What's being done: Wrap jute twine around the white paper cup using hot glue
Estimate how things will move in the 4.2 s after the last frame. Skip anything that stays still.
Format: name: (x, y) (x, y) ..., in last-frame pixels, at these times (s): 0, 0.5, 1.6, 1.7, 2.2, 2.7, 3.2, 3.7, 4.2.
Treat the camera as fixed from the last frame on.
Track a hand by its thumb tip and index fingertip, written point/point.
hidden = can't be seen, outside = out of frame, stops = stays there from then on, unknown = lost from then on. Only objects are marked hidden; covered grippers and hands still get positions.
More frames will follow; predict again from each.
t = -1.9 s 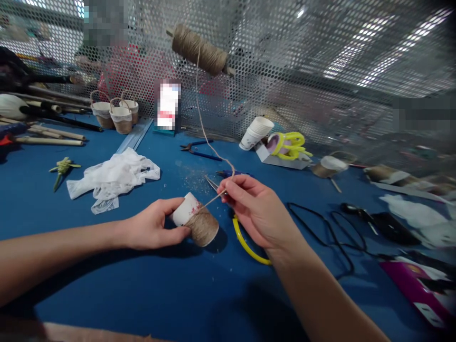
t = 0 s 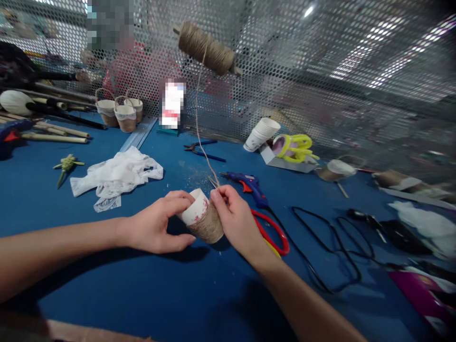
white paper cup wrapped in twine: (202, 217) (200, 215) (204, 213) (204, 213) (198, 215) (198, 220) (198, 220) (207, 209) (240, 177)
jute twine strand: (199, 141) (190, 142) (198, 140) (200, 140) (195, 133) (193, 136) (193, 136) (194, 133) (203, 118)
left hand: (194, 238)/(197, 225) (194, 207)/(192, 218) (184, 182)/(179, 193) (182, 181)/(176, 190) (179, 177)/(174, 185) (182, 178)/(177, 184) (175, 170)/(170, 177) (177, 182)/(183, 180) (199, 257)/(206, 217)
right hand: (211, 190)/(211, 200) (211, 195)/(211, 202) (215, 190)/(214, 201) (215, 189)/(212, 201) (210, 193)/(211, 205) (211, 195)/(210, 207) (210, 195)/(210, 207) (219, 188)/(217, 199) (258, 158)/(251, 170)

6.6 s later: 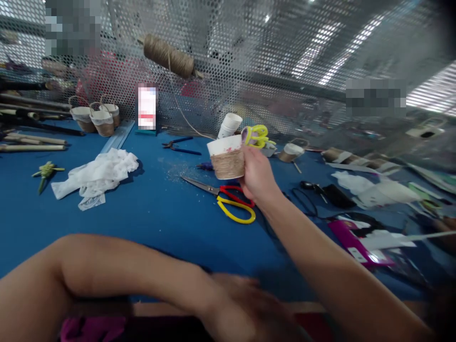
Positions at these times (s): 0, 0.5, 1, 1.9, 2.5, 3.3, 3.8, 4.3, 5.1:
white paper cup wrapped in twine: (227, 158) (179, 181) (175, 187) (175, 191) (175, 192) (175, 194) (171, 191) (176, 187) (176, 186)
blue hot glue gun: (207, 166) (207, 166) (207, 166) (207, 166) (207, 166) (207, 166) (207, 166) (220, 170) (221, 178)
jute twine strand: (180, 112) (168, 123) (160, 131) (162, 135) (163, 134) (164, 131) (156, 134) (163, 124) (163, 124)
left hand: outside/(279, 310) (175, 197)/(169, 168) (178, 199)/(176, 194) (175, 199)/(180, 191) (175, 200)/(181, 192) (176, 207)/(182, 194) (173, 194)/(179, 194) (172, 190)/(173, 194) (171, 188)/(172, 191)
right hand: (238, 142)/(227, 155) (194, 164)/(193, 172) (183, 174)/(184, 180) (188, 175)/(187, 179) (184, 178)/(185, 183) (182, 180)/(183, 184) (177, 184)/(178, 184) (223, 172)/(225, 170) (207, 189)/(209, 196)

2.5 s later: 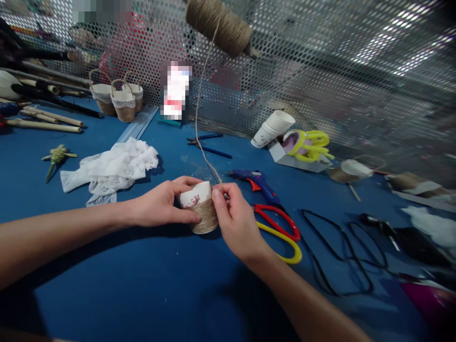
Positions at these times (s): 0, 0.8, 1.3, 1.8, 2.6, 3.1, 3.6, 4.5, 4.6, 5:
white paper cup wrapped in twine: (200, 208) (200, 210) (197, 207) (202, 202) stops
blue hot glue gun: (258, 183) (258, 183) (258, 183) (254, 181) (275, 207) (263, 218) (263, 221) (263, 223) (265, 221) (267, 221)
jute twine strand: (197, 129) (199, 126) (189, 129) (200, 116) stops
left hand: (200, 220)/(208, 210) (200, 230)/(209, 212) (199, 212)/(206, 214) (197, 206)/(196, 209) (196, 202)/(196, 205) (196, 200)/(197, 202) stops
right hand: (214, 191)/(213, 197) (211, 194)/(211, 198) (206, 199)/(206, 199) (257, 184)/(260, 181) (248, 216)/(245, 222) (240, 227)/(253, 247) (240, 229)/(242, 237) (241, 232)/(237, 228) (242, 229)/(237, 223) (244, 227)/(243, 232)

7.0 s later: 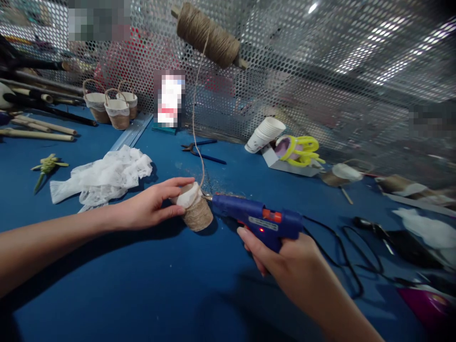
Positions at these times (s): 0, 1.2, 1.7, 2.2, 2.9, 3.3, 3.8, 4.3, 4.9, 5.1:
blue hot glue gun: (260, 218) (251, 231) (249, 234) (258, 216) (249, 230) (261, 218) (254, 212) (264, 182) (256, 187) (256, 187)
right hand: (241, 228)/(253, 249) (232, 240)/(234, 253) (233, 243)/(228, 244) (238, 225)/(253, 249) (229, 241)/(225, 233) (239, 229)/(254, 251) (234, 220)/(256, 255) (253, 188)/(261, 196) (223, 175)/(222, 188) (200, 172)/(199, 181)

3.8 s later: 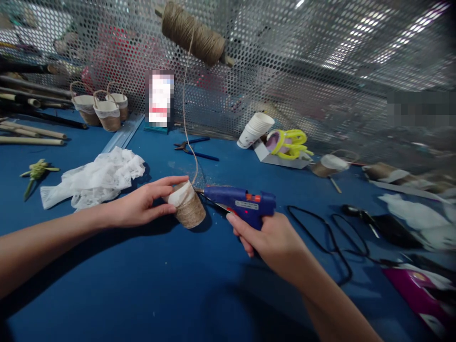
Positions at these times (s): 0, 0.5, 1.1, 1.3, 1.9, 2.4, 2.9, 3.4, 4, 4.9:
white paper cup wrapped in twine: (187, 205) (187, 205) (189, 205) (189, 205) (191, 213) (194, 217) (195, 217) (196, 221) (188, 214) (188, 218)
blue hot glue gun: (242, 204) (253, 176) (245, 181) stops
jute twine strand: (184, 122) (184, 122) (184, 122) (182, 121) (193, 128) (194, 131) (191, 127) (187, 128) stops
left hand: (177, 208)/(188, 203) (176, 207)/(181, 209) (179, 211)/(182, 210) (179, 211)/(181, 211) (180, 214)/(187, 214) (181, 219)/(184, 221) (181, 219)/(190, 221) (182, 226)/(189, 225) (192, 234)/(189, 222) (189, 231)/(189, 227)
right hand: (225, 214)/(247, 246) (244, 182)/(252, 189) (214, 171)/(214, 184) (191, 169)/(191, 178) (216, 176)/(218, 185) (212, 181)/(214, 190) (208, 184)/(209, 194) (203, 189)/(203, 201) (199, 198)/(201, 204) (194, 200)/(196, 207)

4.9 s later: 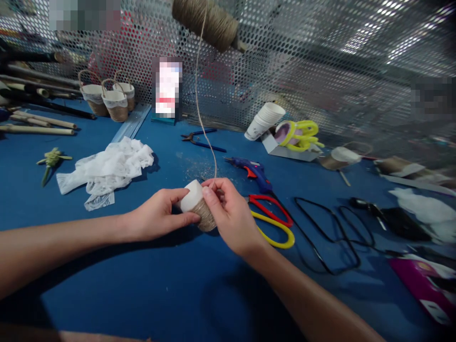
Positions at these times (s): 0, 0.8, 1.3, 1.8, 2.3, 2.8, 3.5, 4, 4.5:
white paper cup wrapped in twine: (199, 205) (195, 201) (203, 203) (197, 193) (196, 197) stops
blue hot glue gun: (254, 172) (254, 172) (254, 170) (267, 164) (260, 200) (260, 206) (261, 203) (260, 207) (260, 202)
left hand: (200, 217)/(199, 214) (197, 209)/(197, 214) (197, 208)/(199, 214) (192, 195)/(194, 199) (192, 199)/(194, 204) unknown
right hand: (205, 188)/(206, 195) (201, 194)/(205, 200) (254, 167)/(257, 163) (255, 177)/(257, 177) (240, 211)/(251, 229) (241, 217)/(266, 249) (243, 217)/(272, 250) (243, 217)/(269, 249) (243, 215)/(267, 244)

